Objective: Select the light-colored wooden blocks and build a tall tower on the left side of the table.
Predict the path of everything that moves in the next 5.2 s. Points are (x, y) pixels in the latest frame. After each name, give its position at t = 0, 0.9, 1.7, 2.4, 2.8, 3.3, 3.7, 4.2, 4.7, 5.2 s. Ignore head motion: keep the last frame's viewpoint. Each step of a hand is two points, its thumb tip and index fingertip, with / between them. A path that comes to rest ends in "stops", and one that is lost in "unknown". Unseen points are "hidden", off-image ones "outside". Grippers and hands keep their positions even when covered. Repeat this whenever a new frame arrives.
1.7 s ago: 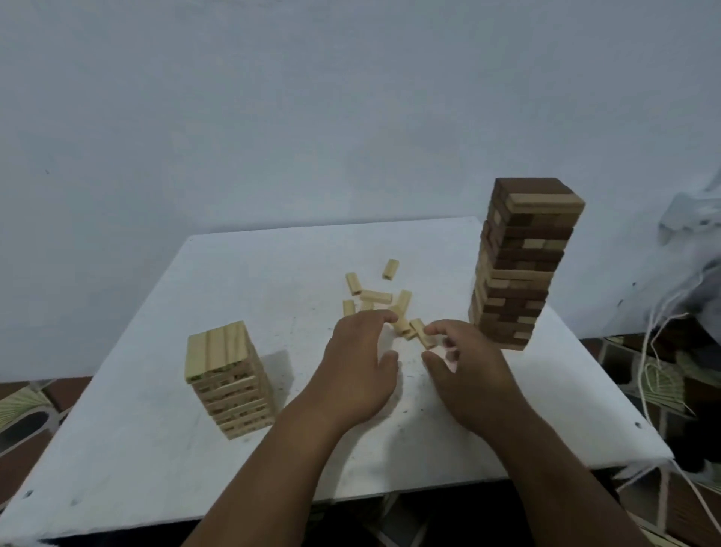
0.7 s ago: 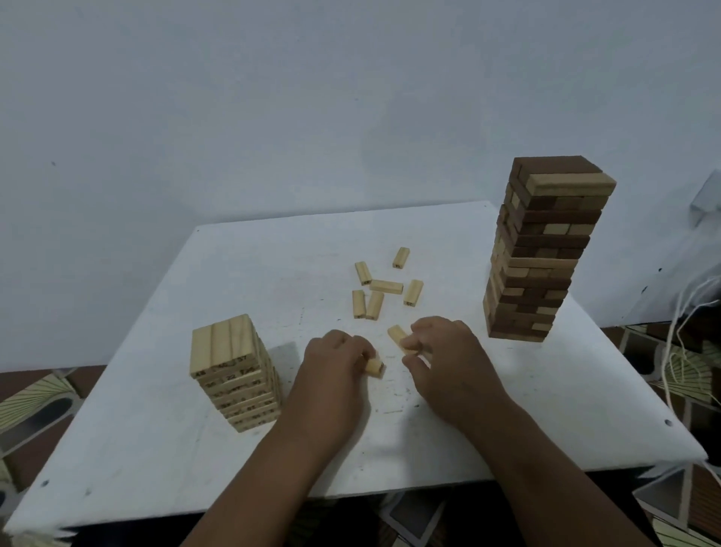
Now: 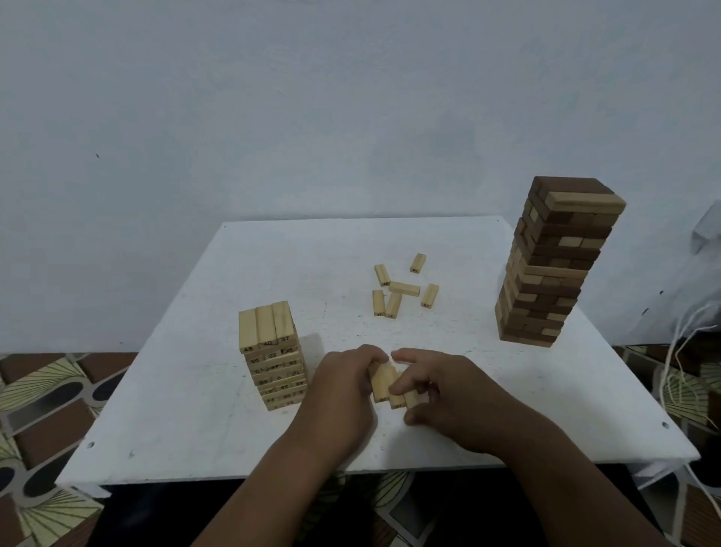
set of three light wooden blocks: (392, 385) (392, 387) (391, 385) (394, 388) (396, 388) (398, 306) (265, 293) (260, 314) (264, 318) (265, 318)
left hand: (362, 378)/(391, 355) (366, 387)/(396, 360) (366, 387)/(389, 369) (383, 403)/(388, 392) (379, 406)/(388, 388) (382, 330)/(348, 295) (255, 320)/(185, 282) (243, 344)/(197, 310) (252, 341)/(203, 305) (173, 316)/(204, 293)
right hand: (404, 419)/(385, 391) (400, 404)/(393, 376) (401, 403)/(404, 393) (404, 415)/(404, 386) (410, 411)/(413, 375) (427, 334)/(439, 292) (297, 317)/(318, 280) (285, 331)/(301, 293) (287, 335)/(304, 295) (307, 306)/(286, 281)

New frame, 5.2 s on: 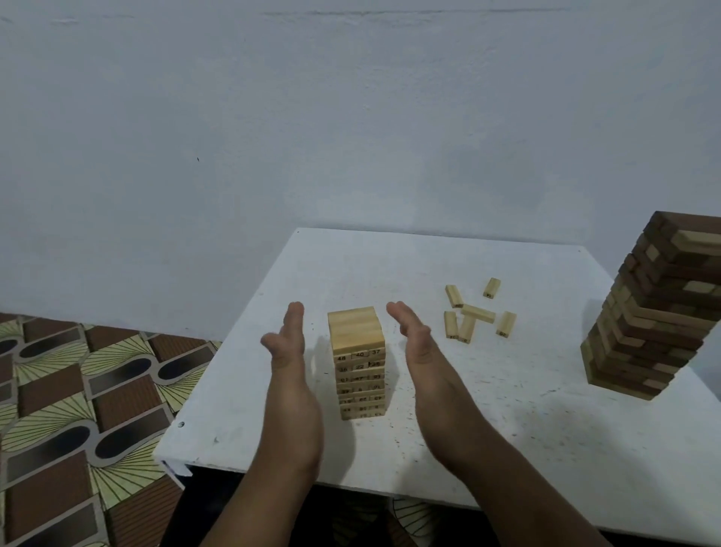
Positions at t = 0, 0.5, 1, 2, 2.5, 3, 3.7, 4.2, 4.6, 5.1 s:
set of three light wooden blocks: (466, 327) (466, 327) (466, 327) (466, 327) (470, 324) (473, 322) (474, 370) (472, 427) stops
left hand: (285, 318)/(301, 297) (298, 340)/(333, 302) (299, 341)/(334, 298) (306, 311)/(318, 277) (509, 282)/(523, 251) (476, 351)/(475, 317) (461, 386)/(486, 368) (460, 439)/(477, 427) (466, 444)/(472, 435) (469, 447)/(475, 433)
right hand: (419, 325)/(382, 295) (422, 347)/(381, 300) (420, 337)/(380, 306) (453, 327)/(411, 288) (527, 309)/(516, 296) (494, 350)/(500, 316) (477, 392)/(478, 357) (473, 454)/(468, 386) (471, 454)/(466, 393) (468, 452)/(464, 392)

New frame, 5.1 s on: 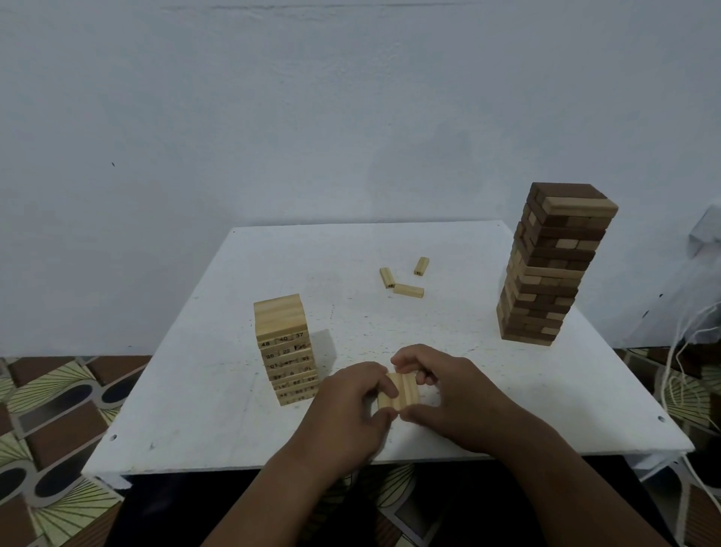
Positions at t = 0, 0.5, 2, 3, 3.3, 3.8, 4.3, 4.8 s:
set of three light wooden blocks: (400, 390) (400, 391) (363, 283) (278, 310) stops
left hand: (397, 410)/(401, 396) (397, 408)/(400, 399) (363, 307)/(346, 249) (275, 328)/(248, 269) (275, 327)/(247, 268) (275, 324)/(245, 259) (410, 243)/(425, 215) (403, 295)/(411, 262)
right hand: (398, 414)/(390, 362) (398, 417)/(401, 369) (366, 310)/(376, 264) (280, 323)/(276, 289) (281, 325)/(274, 288) (287, 328)/(284, 272) (429, 263)/(425, 250) (449, 297)/(440, 266)

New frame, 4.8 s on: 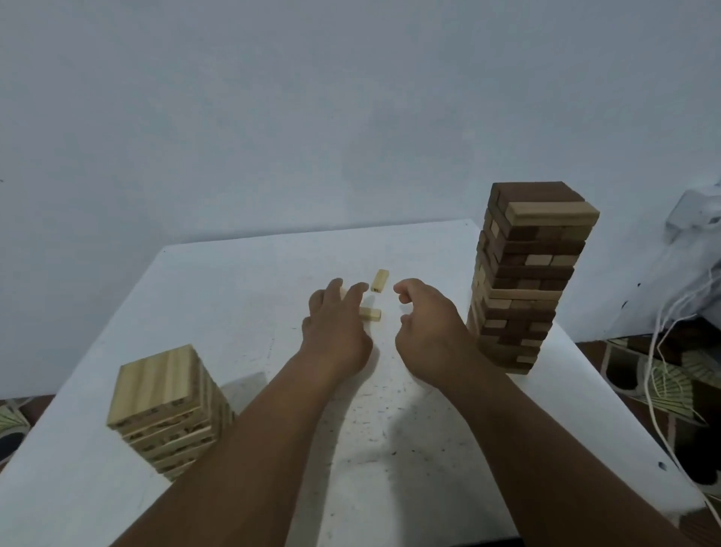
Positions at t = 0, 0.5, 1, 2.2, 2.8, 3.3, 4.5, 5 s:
set of three light wooden blocks: (368, 312) (353, 348) (342, 425) (338, 448) (337, 448) (339, 447) (342, 456) (345, 459)
left hand: (354, 322)/(363, 280) (337, 353)/(350, 352) (350, 434)/(350, 419) (329, 467)/(339, 433) (320, 472)/(344, 460) (328, 469)/(341, 435) (342, 471)/(345, 452) (322, 475)/(352, 442)
right hand: (406, 324)/(395, 286) (382, 312)/(371, 297) (377, 400)/(372, 390) (338, 466)/(326, 419) (342, 475)/(337, 423) (351, 467)/(343, 449) (346, 495)/(345, 446) (361, 496)/(359, 430)

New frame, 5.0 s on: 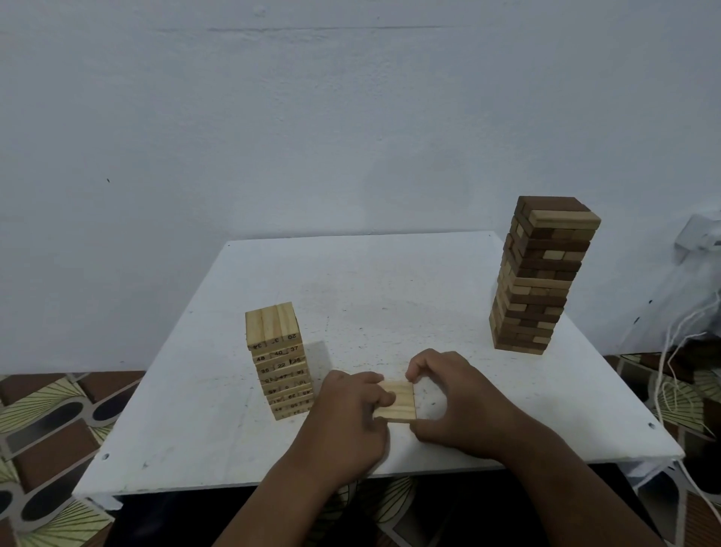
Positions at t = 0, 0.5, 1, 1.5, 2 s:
set of three light wooden blocks: (397, 401) (395, 395) (387, 290) (260, 297) (266, 315)
left hand: (379, 413)/(400, 391) (376, 410)/(396, 389) (363, 313)/(347, 282) (248, 324)/(206, 294) (252, 337)/(216, 309)
right hand: (410, 428)/(408, 380) (410, 419)/(413, 378) (414, 313)/(430, 274) (286, 310)/(303, 262) (289, 329)/(307, 281)

